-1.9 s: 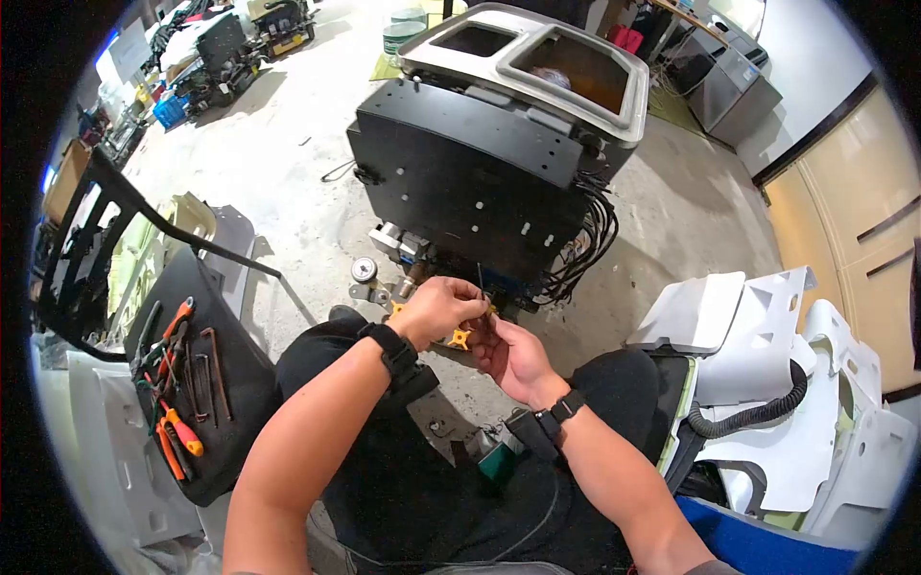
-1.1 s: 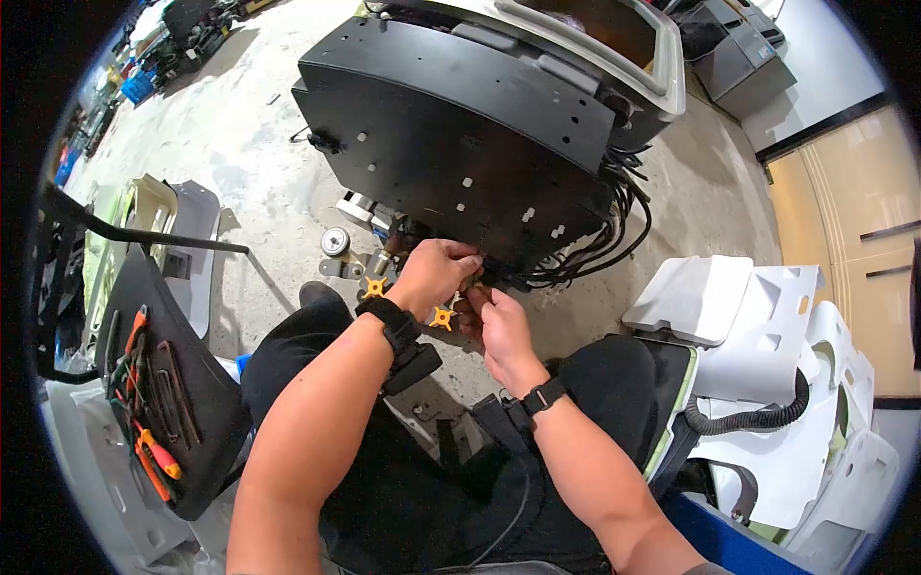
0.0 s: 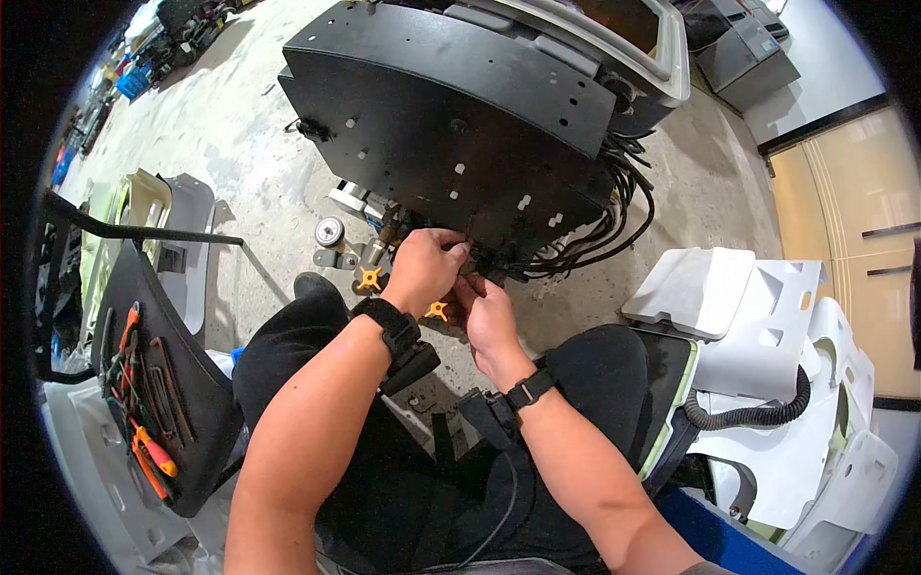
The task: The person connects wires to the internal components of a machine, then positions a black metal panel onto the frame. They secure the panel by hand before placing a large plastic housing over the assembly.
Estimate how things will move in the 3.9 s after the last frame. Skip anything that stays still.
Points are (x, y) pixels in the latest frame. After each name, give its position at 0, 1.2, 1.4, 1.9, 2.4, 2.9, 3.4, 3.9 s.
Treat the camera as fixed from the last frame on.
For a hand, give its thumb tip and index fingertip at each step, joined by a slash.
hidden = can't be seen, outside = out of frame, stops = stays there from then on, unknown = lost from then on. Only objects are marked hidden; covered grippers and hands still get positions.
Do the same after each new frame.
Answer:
left hand: (467, 247)/(461, 242) (463, 244)/(456, 238) (462, 240)/(454, 235) (465, 249)/(456, 241) (462, 245)/(454, 240) (471, 249)/(467, 250) (458, 262)/(449, 258) (174, 377)/(183, 355)
right hand: (459, 277)/(450, 286) (448, 276)/(437, 280) (442, 274)/(435, 279) (445, 282)/(454, 286) (455, 278)/(449, 293) (459, 283)/(457, 291) (452, 306)/(448, 307) (454, 305)/(444, 313)

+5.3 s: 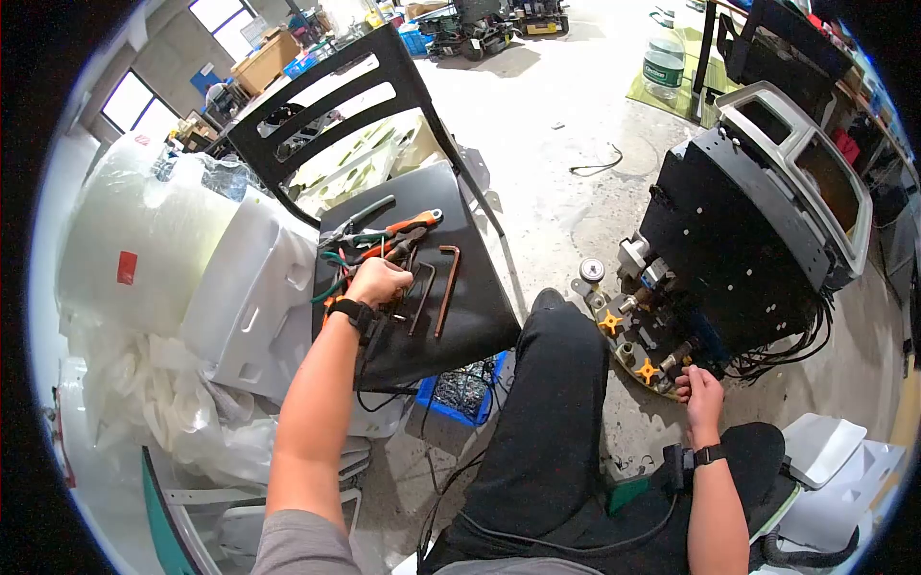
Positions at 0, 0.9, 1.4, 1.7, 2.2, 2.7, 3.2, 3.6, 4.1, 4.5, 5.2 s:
thin black hex key: (407, 263) (644, 287) (702, 359) (711, 339) (715, 336) (711, 323) (719, 332) (716, 332) (723, 333) (728, 327) (729, 327)
left hand: (408, 278)/(405, 284) (644, 303)/(640, 304) (692, 367)/(691, 360) (701, 340)/(689, 326) (719, 326)/(712, 328) (711, 322)/(705, 316) (715, 327)/(709, 321) (722, 312)/(717, 322) (727, 310)/(722, 321) stops
right hand: (695, 365)/(683, 371) (692, 360)/(681, 360) (720, 353)/(705, 359) (735, 353)/(721, 351) (718, 352)/(707, 348) (708, 355)/(697, 357) (724, 337)/(715, 343) (720, 341)/(718, 344) (733, 344)/(727, 344) (743, 337)/(738, 337) (741, 339)/(734, 342)

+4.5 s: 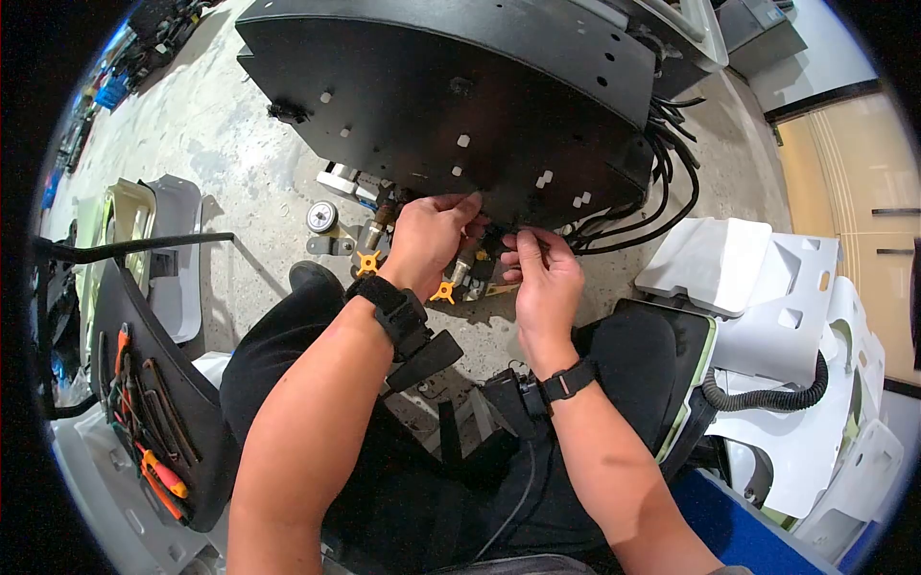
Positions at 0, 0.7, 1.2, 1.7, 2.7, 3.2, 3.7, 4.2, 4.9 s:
thin black hex key: (491, 226) (494, 222) (496, 223) (495, 233) (461, 227) stops
left hand: (478, 197)/(482, 206) (479, 197)/(483, 208) (479, 201)/(477, 209) (484, 214)/(474, 211) (465, 238)/(454, 238) (470, 248)/(461, 245) (468, 247)/(455, 245) (467, 249)/(459, 245) (462, 242)/(457, 234)
right hand: (522, 233)/(517, 231) (524, 230)/(516, 237) (511, 233)/(500, 229) (505, 244)/(497, 240) (460, 268)/(449, 276) (457, 273)/(452, 283) (457, 281)/(452, 277) (457, 272)/(453, 285) (461, 276)/(459, 278)

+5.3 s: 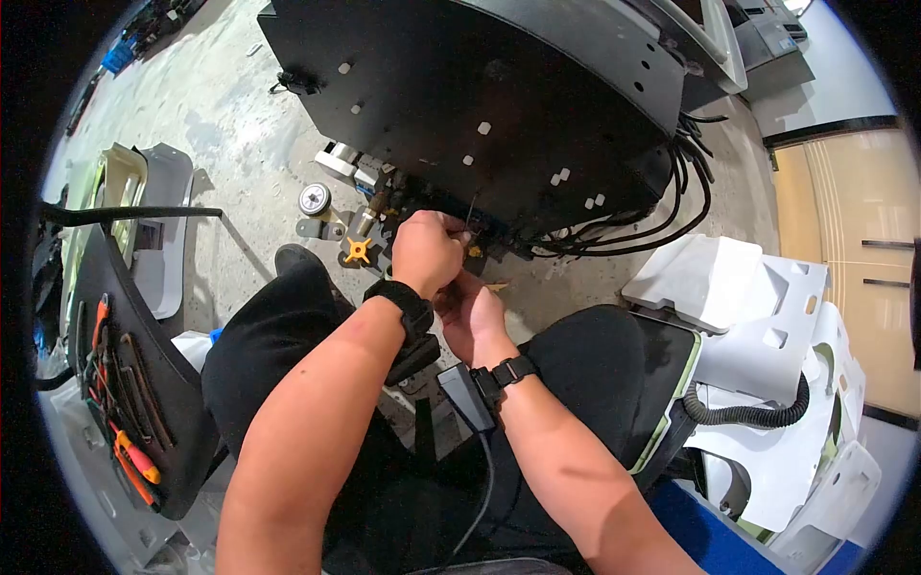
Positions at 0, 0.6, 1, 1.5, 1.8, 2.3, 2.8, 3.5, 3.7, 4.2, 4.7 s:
thin black hex key: (469, 217) (476, 219) (474, 218) (468, 243) hidden hidden hidden hidden hidden hidden hidden
left hand: (464, 234)/(457, 228) (481, 238)/(469, 234) (477, 233)/(468, 238) (466, 257)/(460, 252) (460, 258)/(449, 243) (134, 412)/(131, 396) (123, 404)/(120, 393) (127, 195)/(151, 152) outside outside outside
right hand: (459, 268)/(446, 262) (476, 272)/(472, 279) (465, 263)/(457, 265) (450, 293)/(454, 294) (486, 299)/(469, 295) (469, 320)/(462, 317) (496, 346)/(491, 340) (643, 274)/(627, 273) (733, 223)/(717, 200) (710, 141)/(701, 127) (692, 131)/(686, 113)

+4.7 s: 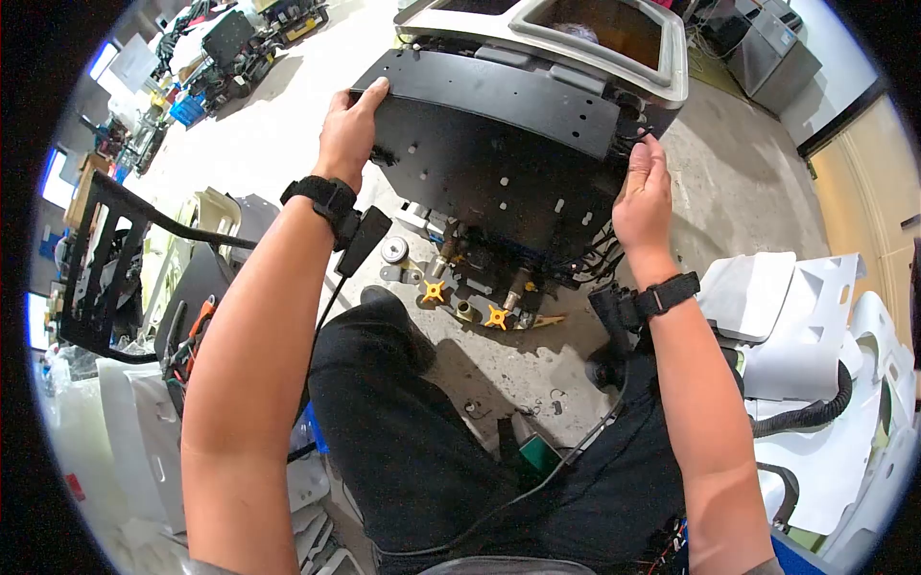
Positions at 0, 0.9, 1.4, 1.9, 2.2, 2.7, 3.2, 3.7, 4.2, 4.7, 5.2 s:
floor-cleaning machine with black panel and grey tank: (518, 137) (519, 116) (500, 103) (515, 90) (516, 101) (520, 121) (511, 125) (519, 117) (530, 116) (538, 99) (538, 99)
left hand: (383, 80)/(373, 94) (395, 79)/(378, 94) (388, 76)/(373, 92) (372, 81)/(360, 95) (367, 91)/(369, 98) (371, 91)/(372, 92) (374, 88)/(369, 90) (374, 88)/(370, 93) (374, 103)/(363, 102) (288, 52)/(280, 86) unknown
right hand: (637, 149)/(642, 137) (641, 111)/(637, 103) (635, 88)/(627, 90) (641, 110)/(638, 107) (642, 141)/(645, 136) (630, 166)/(633, 159) (636, 163)/(644, 144) (617, 139)/(622, 126) (616, 176)/(619, 156) (823, 121)/(809, 115) (840, 130)/(829, 133)

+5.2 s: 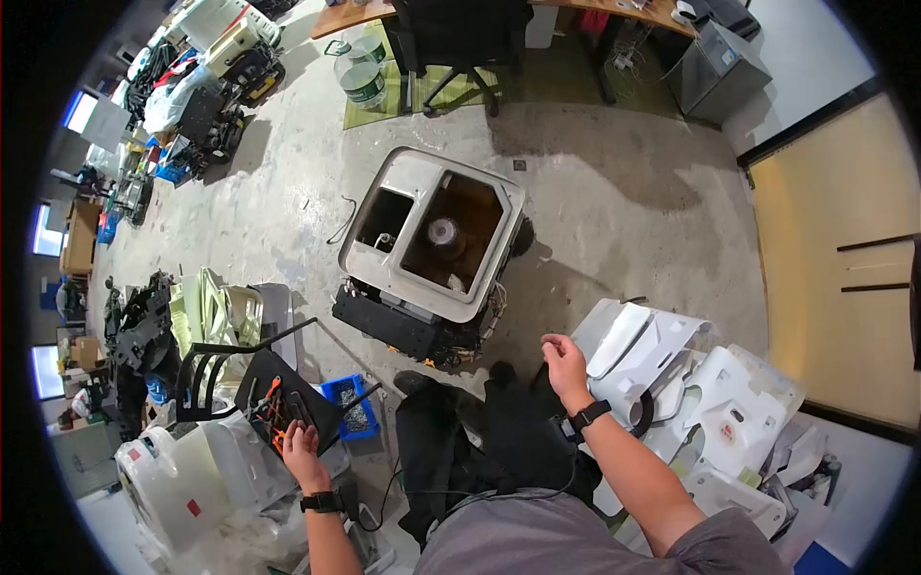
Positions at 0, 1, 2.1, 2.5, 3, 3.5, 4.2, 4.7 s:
left hand: (296, 429)/(294, 420) (306, 393)/(308, 387) (414, 363)/(414, 359) (468, 370)/(466, 369) (500, 310)/(494, 317) (473, 299)/(485, 307) (465, 295)/(491, 311) (465, 292)/(488, 310)
right hand: (547, 345)/(546, 340) (551, 260)/(550, 257) (585, 186)/(580, 191) (530, 172)/(528, 181) (528, 164)/(531, 172) (491, 185)/(498, 178) (505, 181)/(498, 178) (503, 176)/(498, 176)

